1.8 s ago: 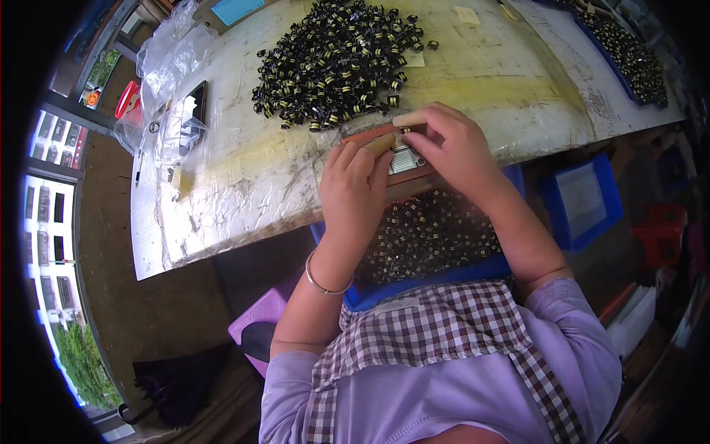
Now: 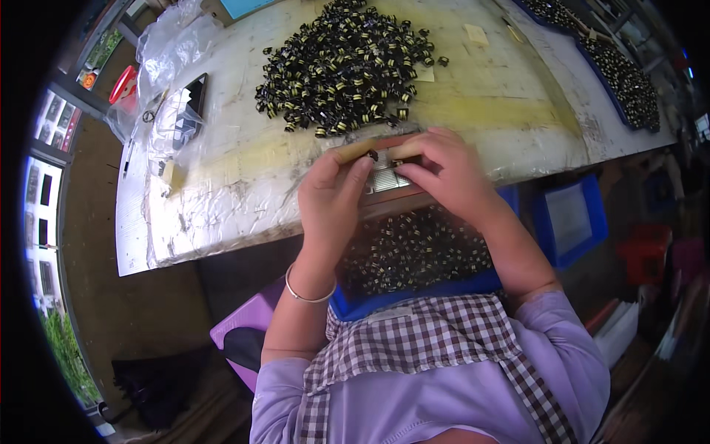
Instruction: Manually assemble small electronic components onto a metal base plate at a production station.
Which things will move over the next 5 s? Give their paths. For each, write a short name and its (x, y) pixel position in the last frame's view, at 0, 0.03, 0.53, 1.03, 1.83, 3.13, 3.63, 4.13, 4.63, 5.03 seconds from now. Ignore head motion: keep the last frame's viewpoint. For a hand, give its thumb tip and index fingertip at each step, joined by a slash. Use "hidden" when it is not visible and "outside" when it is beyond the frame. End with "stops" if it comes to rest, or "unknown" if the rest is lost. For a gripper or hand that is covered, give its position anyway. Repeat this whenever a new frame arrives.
small black and yellow coil component: (372, 157) (372, 159) (378, 163) (384, 167) (396, 187) hidden hidden hidden hidden hidden
small black and yellow coil component: hidden hidden hidden hidden hidden hidden hidden (411, 139) (407, 145) (395, 163)
left hand: (370, 164)/(369, 148) (366, 164)/(365, 149) (372, 170)/(371, 154) (378, 174)/(377, 159) (340, 139)/(330, 120) (348, 164)/(352, 142) (351, 164)/(351, 146) (393, 175)/(392, 163) (393, 171)/(392, 159) (395, 195)/(396, 175)
right hand: (402, 165)/(400, 152) (400, 168)/(397, 157) (396, 174)/(393, 159) (401, 172)/(400, 161) (406, 161)/(393, 144) (395, 172)/(386, 161) (391, 173)/(392, 162) (417, 146)/(405, 126) (411, 150)/(404, 131) (402, 164)/(392, 155)

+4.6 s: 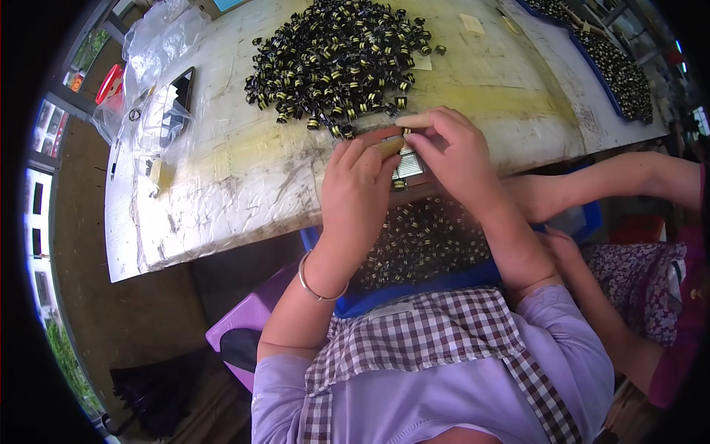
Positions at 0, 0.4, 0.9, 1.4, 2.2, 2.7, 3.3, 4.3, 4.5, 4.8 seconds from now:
small black and yellow coil component: (407, 132) (395, 151) (395, 152) (407, 169) hidden hidden hidden hidden hidden hidden
small black and yellow coil component: hidden hidden hidden hidden hidden hidden hidden (404, 102) (404, 102) (394, 143)
left hand: (395, 159)/(393, 146) (398, 183)/(398, 163) (360, 133)/(351, 125) (344, 136)/(342, 117) (362, 138)/(353, 133) (366, 134)/(365, 120) (359, 135)/(352, 123) (387, 150)/(390, 135) (405, 167)/(410, 152) (348, 120)/(339, 119)
right hand: (412, 137)/(405, 118) (403, 152)/(393, 142) (405, 154)/(394, 142) (391, 111)/(391, 93) (400, 158)/(397, 143) (402, 191)/(399, 177) (433, 64)/(436, 55) (410, 91)/(412, 79) (419, 102)/(419, 88) (397, 144)/(393, 132)

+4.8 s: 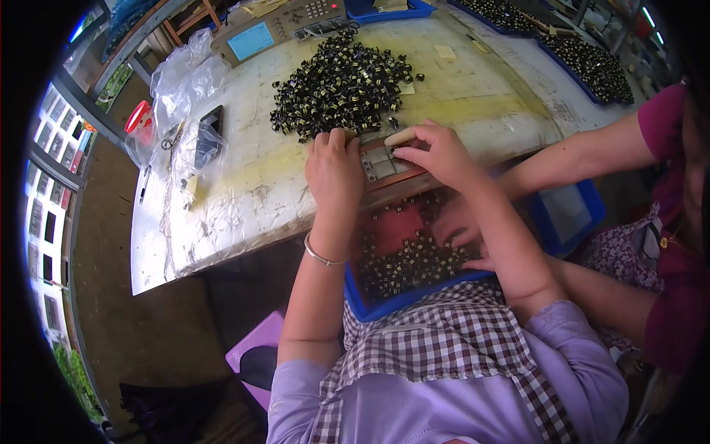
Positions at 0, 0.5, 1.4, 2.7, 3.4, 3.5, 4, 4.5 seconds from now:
left hand: (354, 140)/(347, 140) (350, 150)/(348, 149) (350, 148)/(346, 138) (356, 137)/(348, 133) (339, 143)/(333, 140) (338, 139)/(332, 136) (344, 146)/(333, 138) (345, 137)/(336, 128)
right hand: (395, 153)/(390, 145) (399, 164)/(394, 161) (402, 160)/(396, 151) (392, 143)/(393, 136) unknown

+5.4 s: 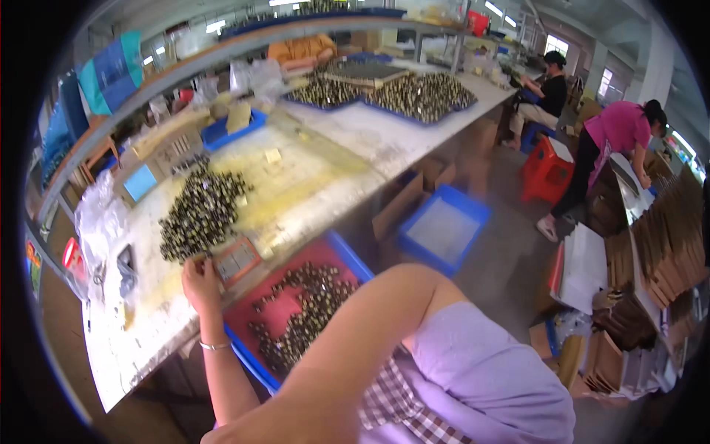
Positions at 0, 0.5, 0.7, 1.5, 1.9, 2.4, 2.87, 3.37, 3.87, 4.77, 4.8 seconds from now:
small black and yellow coil component: hidden hidden hidden (247, 246) (241, 259) (243, 266) hidden hidden hidden hidden hidden
small black and yellow coil component: hidden hidden hidden hidden hidden hidden hidden (238, 223) (244, 257) (241, 263) (241, 264)
left hand: (208, 262)/(203, 260) (213, 267)/(208, 258) (236, 266)/(231, 257) (245, 263)/(240, 256) (220, 260)/(218, 254) (231, 268)/(226, 255) (242, 265)/(241, 253) (245, 266)/(242, 254) (204, 263)/(197, 261) (210, 271)/(203, 264) (209, 271)/(202, 264)

